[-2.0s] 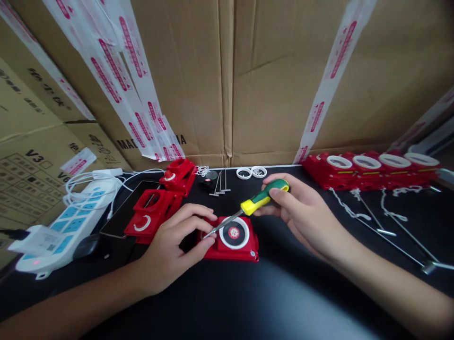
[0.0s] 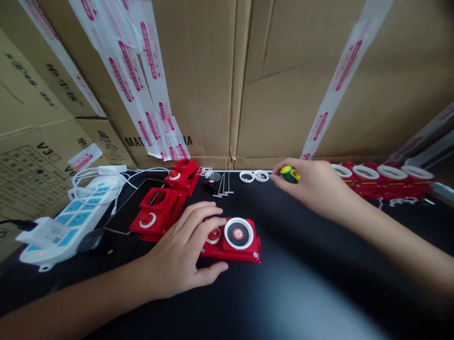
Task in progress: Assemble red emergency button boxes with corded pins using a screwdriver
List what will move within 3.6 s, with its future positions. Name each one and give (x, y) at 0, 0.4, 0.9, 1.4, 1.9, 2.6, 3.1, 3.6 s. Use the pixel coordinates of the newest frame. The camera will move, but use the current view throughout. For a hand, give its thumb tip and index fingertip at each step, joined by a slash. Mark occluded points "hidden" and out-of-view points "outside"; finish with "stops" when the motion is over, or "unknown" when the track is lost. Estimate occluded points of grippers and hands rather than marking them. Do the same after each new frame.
green and yellow screwdriver: (288, 174) (285, 147) (277, 197) (266, 198) (265, 198) (268, 205) (271, 204) (267, 197)
red button box with white ring: (231, 241) (227, 234) (228, 229) (228, 228) (229, 228) (227, 228) (230, 226) (230, 224)
left hand: (221, 258)/(227, 225) (218, 250)/(223, 218) (211, 244)/(221, 216) (212, 242)/(221, 216) (211, 242)/(220, 215) (211, 241)/(220, 214) stops
right hand: (271, 180)/(274, 182) (270, 144)/(273, 149) (281, 139)/(302, 164) (255, 166)/(274, 186) (254, 161)/(271, 187) (244, 178)/(290, 193) (246, 200)/(290, 199) (252, 185)/(265, 188)

